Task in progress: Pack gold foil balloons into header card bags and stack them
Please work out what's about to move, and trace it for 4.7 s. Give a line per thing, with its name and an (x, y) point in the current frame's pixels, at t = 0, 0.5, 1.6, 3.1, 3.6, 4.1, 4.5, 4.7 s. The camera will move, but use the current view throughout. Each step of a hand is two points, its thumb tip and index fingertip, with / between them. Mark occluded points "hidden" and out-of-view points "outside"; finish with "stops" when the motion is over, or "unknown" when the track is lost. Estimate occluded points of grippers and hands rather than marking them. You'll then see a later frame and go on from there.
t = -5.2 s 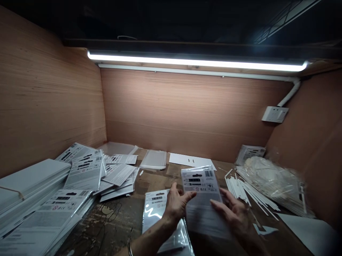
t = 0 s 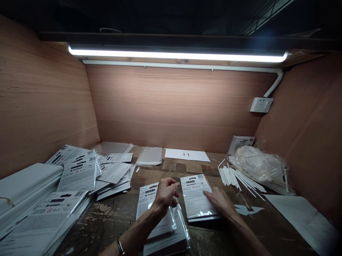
stack of packaged gold balloons: (199, 198) (192, 181) (201, 185) (182, 196) (196, 195) (201, 195) (199, 193) (198, 194)
left hand: (179, 183)/(179, 187) (196, 179)/(197, 178) (186, 171)/(185, 172) (139, 193)/(136, 199) (141, 193)/(138, 198) (140, 186)/(138, 190) (138, 180)/(136, 182) (140, 182)/(137, 185)
right hand: (207, 188)/(211, 194) (199, 196)/(195, 185) (213, 181)/(210, 174) (188, 191)/(183, 191) (201, 191)/(200, 192) (205, 190)/(205, 193) stops

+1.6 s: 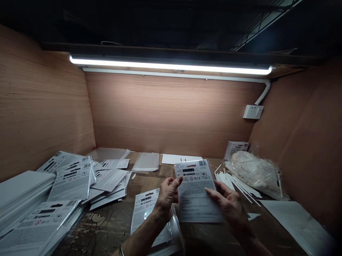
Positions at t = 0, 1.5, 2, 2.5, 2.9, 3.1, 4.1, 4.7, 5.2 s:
stack of packaged gold balloons: (197, 191) (178, 203) (192, 202) (197, 201) (195, 199) (194, 201) (197, 192) (189, 199) (181, 197)
left hand: (182, 177)/(181, 178) (135, 201)/(132, 207) (136, 201)/(133, 206) (136, 193)/(133, 198) (134, 187)/(132, 190) (136, 189)/(133, 192) (155, 185)/(148, 176) (176, 181)/(182, 181) (173, 175)/(174, 181)
right hand: (208, 187)/(206, 180) (184, 197)/(180, 198) (197, 198)/(196, 199) (201, 197)/(202, 199) (201, 197)/(200, 197) (201, 197)/(200, 197) (205, 193)/(206, 188) (200, 192)/(192, 184) (199, 190)/(189, 187)

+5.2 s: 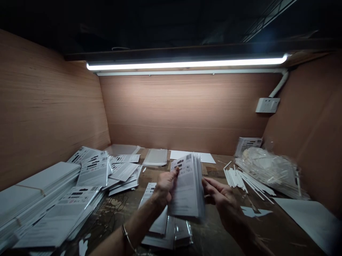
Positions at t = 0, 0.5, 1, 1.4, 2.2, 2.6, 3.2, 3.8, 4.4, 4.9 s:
stack of packaged gold balloons: (187, 187) (150, 207) (155, 209) (183, 184) (185, 194) (190, 203) (195, 195) (197, 194) (194, 193) (194, 192)
stack of packaged gold balloons: (159, 217) (159, 217) (153, 238) hidden hidden hidden hidden hidden hidden (196, 187)
left hand: (179, 167)/(180, 173) (148, 187)/(142, 193) (149, 190)/(145, 198) (171, 172)/(167, 174) (180, 183)/(184, 172) (190, 229)/(172, 190) (195, 209)/(182, 185) (182, 182)/(179, 189) (184, 188)/(184, 192) (191, 188)/(191, 192)
right hand: (203, 180)/(195, 178) (178, 199)/(183, 209) (159, 203)/(158, 202) (184, 184)/(184, 178) (195, 192)/(194, 173) (196, 220)/(198, 199) (200, 201)/(200, 197) (201, 189)/(205, 187) (204, 188)/(204, 189) (206, 189)/(206, 189)

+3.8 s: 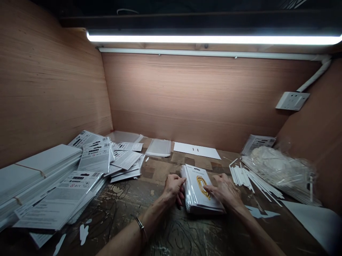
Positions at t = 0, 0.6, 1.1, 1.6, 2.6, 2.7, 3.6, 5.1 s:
stack of packaged gold balloons: (202, 190) (190, 186) (190, 184) (192, 187) hidden hidden (189, 189) (222, 217)
stack of packaged gold balloons: hidden hidden (197, 182) (200, 180) (156, 180) (154, 183) (147, 179) (243, 189)
single gold balloon packet: hidden hidden hidden hidden hidden hidden (198, 190) (252, 204)
left hand: (187, 176)/(184, 183) (190, 183)/(190, 187) (198, 184)/(199, 189) (206, 176)/(200, 177) (156, 179)/(155, 172) (155, 182)/(154, 175) (153, 177)/(151, 170) (196, 189)/(200, 184)

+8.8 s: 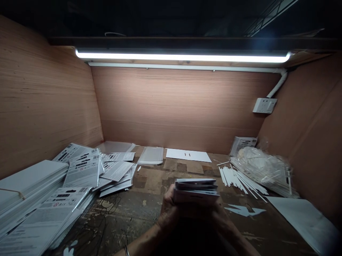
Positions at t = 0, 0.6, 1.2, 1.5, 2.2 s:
stack of packaged gold balloons: (196, 199) (192, 195) (197, 198) (194, 196) (181, 191)
left hand: (195, 206)/(186, 188) (194, 203)/(186, 187) (193, 209)/(183, 180) (176, 172)/(180, 177) (178, 176)/(176, 181)
right hand: (200, 201)/(197, 183) (202, 196)/(201, 169) (201, 206)/(195, 191) (196, 206)/(194, 190) (183, 187)/(180, 182)

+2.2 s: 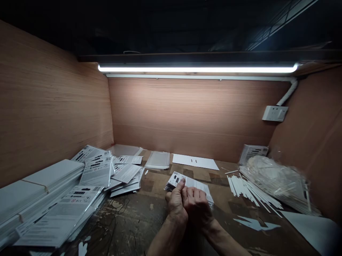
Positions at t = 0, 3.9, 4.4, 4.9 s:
stack of packaged gold balloons: (190, 189) hidden (201, 221) (200, 237)
clear plastic bag: hidden (147, 132) (177, 186) (184, 189)
left hand: (185, 180)/(182, 185) (147, 132)/(145, 134) (175, 200)/(177, 183) (177, 202)/(182, 187)

